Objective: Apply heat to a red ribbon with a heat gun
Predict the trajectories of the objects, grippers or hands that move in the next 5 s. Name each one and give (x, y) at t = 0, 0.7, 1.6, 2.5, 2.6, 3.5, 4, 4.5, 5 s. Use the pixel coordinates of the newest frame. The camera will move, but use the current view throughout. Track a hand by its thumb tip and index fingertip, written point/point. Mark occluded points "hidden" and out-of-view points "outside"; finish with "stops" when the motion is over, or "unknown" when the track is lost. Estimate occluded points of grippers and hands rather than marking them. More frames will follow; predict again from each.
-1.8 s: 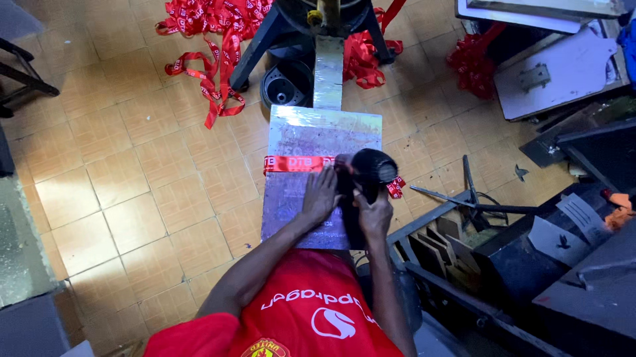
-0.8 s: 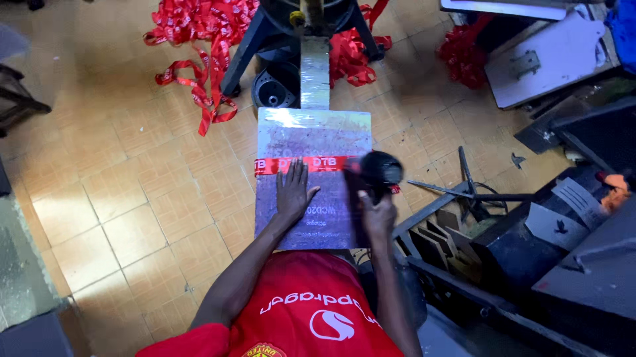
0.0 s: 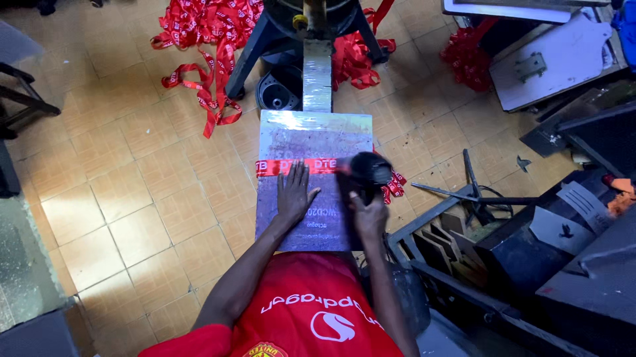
black heat gun: (369, 173) (363, 168) (329, 169) (376, 171) (356, 170) (288, 169) (273, 166) (312, 168) (327, 173)
red printed ribbon: (314, 166) (312, 166) (304, 166) (308, 166) (309, 166) (272, 168) (306, 168) (289, 168) (288, 169)
left hand: (321, 189)/(308, 167) (311, 184)/(310, 167) (308, 182)/(304, 165) (308, 182)/(305, 165) (308, 182)/(305, 164) (259, 172)/(259, 176) (251, 166)/(252, 170) (224, 171)/(223, 173) (197, 170)/(192, 169)
right hand: (356, 194)/(371, 188) (351, 192)/(365, 183) (324, 190)/(339, 180) (363, 193)/(378, 192) (345, 192)/(361, 188) (287, 192)/(299, 182) (275, 189)/(289, 183) (308, 192)/(320, 181) (320, 193)/(335, 185)

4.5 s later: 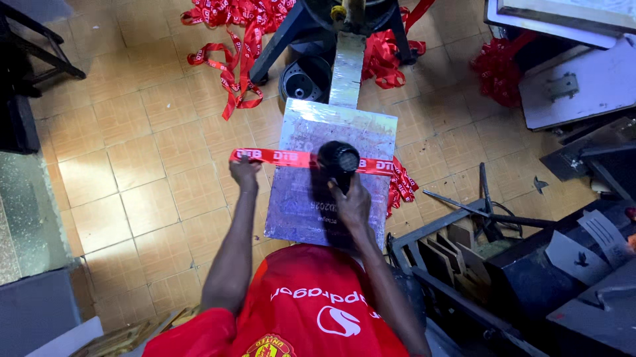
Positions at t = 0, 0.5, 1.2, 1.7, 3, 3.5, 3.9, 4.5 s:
black heat gun: (338, 162) (352, 169) (395, 173) (388, 176) (362, 173) (340, 171) (370, 173) (389, 178)
red printed ribbon: (309, 160) (307, 160) (332, 163) (333, 164) (329, 163) (315, 161) (327, 162) (334, 164)
left hand: (245, 154)/(243, 156) (218, 150)/(213, 149) (348, 192)/(339, 165) (350, 192)/(344, 167) (342, 188)/(339, 168) (325, 183)/(318, 162) (330, 185)/(319, 161) (335, 186)/(326, 163)
right hand: (331, 186)/(344, 176) (344, 188)/(358, 182) (381, 193)/(395, 191) (377, 196)/(390, 192) (353, 193)/(369, 189) (333, 192)/(349, 187) (359, 193)/(374, 188) (374, 200)/(390, 193)

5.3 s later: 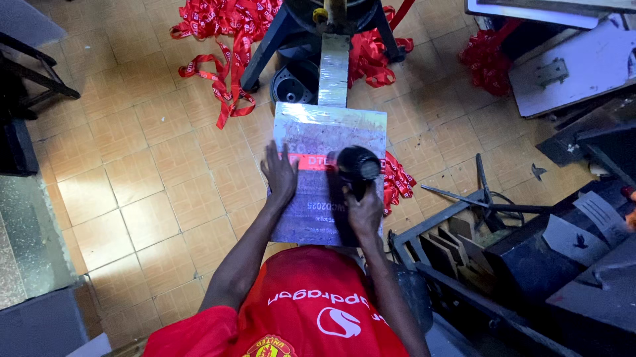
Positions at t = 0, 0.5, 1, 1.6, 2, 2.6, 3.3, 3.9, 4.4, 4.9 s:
black heat gun: (358, 167) (351, 165) (335, 164) (295, 166) (293, 160) (310, 159) (315, 163) (312, 164) (309, 166) (346, 169)
red printed ribbon: (322, 163) (317, 162) (306, 162) (327, 162) (326, 163) (288, 162) (291, 162) (289, 161) (290, 162) (310, 162)
left hand: (298, 160)/(286, 144) (290, 157)/(272, 146) (279, 158)/(272, 159) (275, 161)/(279, 170) (268, 158)/(268, 168) (268, 161)/(265, 168) (247, 154)/(242, 157) (279, 160)/(270, 160) (267, 160)/(260, 162) (255, 157)/(247, 158)
right hand: (349, 187)/(363, 181) (341, 186)/(352, 184) (328, 187)/(340, 180) (297, 189)/(310, 181) (295, 184)/(309, 177) (309, 184)/(322, 177) (313, 188)/(326, 179) (311, 187)/(325, 181) (309, 189)/(322, 181) (337, 191)/(352, 185)

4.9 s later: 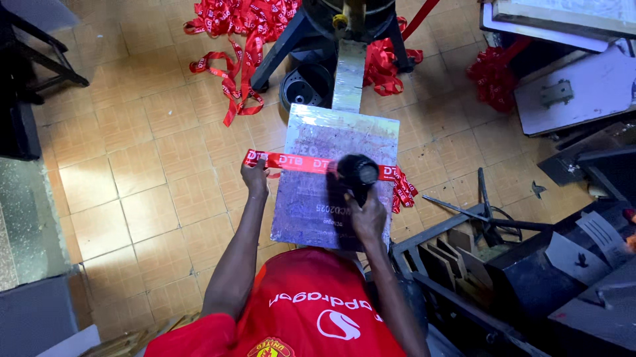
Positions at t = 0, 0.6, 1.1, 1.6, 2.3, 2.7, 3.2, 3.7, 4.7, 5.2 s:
black heat gun: (358, 174) (423, 184) (346, 173) (370, 179) (334, 165) (359, 169) (329, 163) (361, 168) (386, 176) (390, 165)
red printed ribbon: (318, 165) (329, 166) (320, 164) (328, 166) (307, 164) (329, 167) (307, 165) (331, 167) stops
left hand: (265, 156)/(256, 156) (259, 162)/(236, 169) (332, 193)/(330, 177) (317, 186)/(299, 161) (310, 182)/(297, 163) stops
right hand: (348, 195)/(363, 190) (403, 200)/(421, 201) (339, 194)/(351, 189) (359, 197)/(373, 193) (331, 187)/(343, 179) (350, 188)/(364, 184) (327, 187)/(341, 180) (355, 190)/(369, 187) (376, 196)/(391, 195) (379, 186)/(392, 185)

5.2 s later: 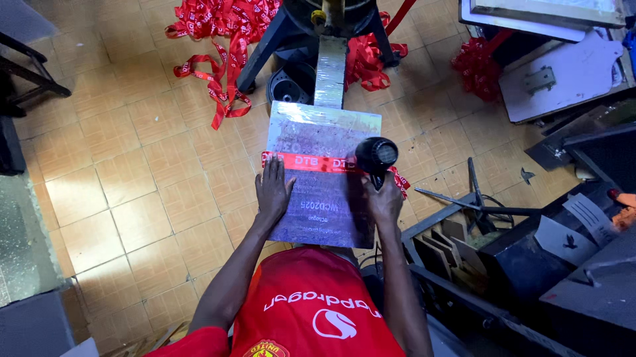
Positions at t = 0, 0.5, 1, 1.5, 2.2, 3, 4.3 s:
black heat gun: (376, 158) (368, 167) (341, 165) (325, 166) (321, 165) (335, 166) (318, 170)
red printed ribbon: (318, 163) (317, 162) (312, 163) (303, 162) (297, 162) stops
left hand: (295, 179)/(282, 160) (295, 178)/(282, 160) (295, 179)/(282, 161) (277, 163)/(255, 158) (258, 158)/(257, 159) (229, 165)/(227, 168) (297, 185)/(288, 166)
right hand: (366, 179)/(379, 178) (359, 187)/(374, 186) (336, 187)/(348, 183) (321, 188)/(335, 179) (317, 187)/(331, 180) (329, 187)/(343, 184) (318, 192)/(331, 185)

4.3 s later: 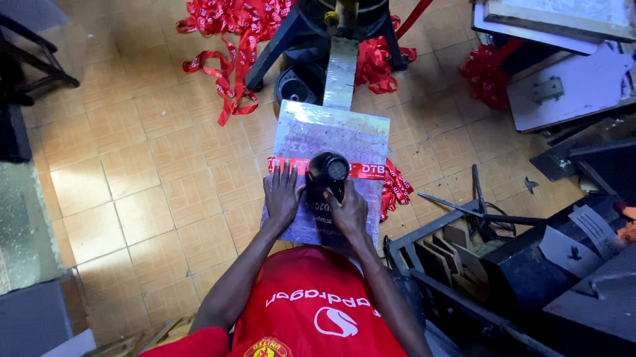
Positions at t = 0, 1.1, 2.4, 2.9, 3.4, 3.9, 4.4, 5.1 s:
black heat gun: (328, 172) (317, 171) (336, 172) (372, 171) (396, 176) (374, 174) (349, 171) (333, 171)
red printed ribbon: (304, 167) (341, 170) (310, 168) (323, 169) (325, 169) (324, 170) (314, 169) (304, 166)
left hand: (305, 186)/(297, 166) (305, 186)/(295, 167) (303, 186)/(294, 169) (303, 186)/(293, 168) (301, 179)/(292, 162) (279, 170)/(283, 177) (268, 156)/(266, 158) (254, 156)/(249, 160)
right hand: (327, 194)/(340, 187) (315, 193)/(328, 184) (329, 193)/(342, 187) (361, 193)/(375, 190) (381, 193)/(396, 192) (364, 193)/(376, 188) (341, 192)/(354, 185) (327, 191)/(340, 187)

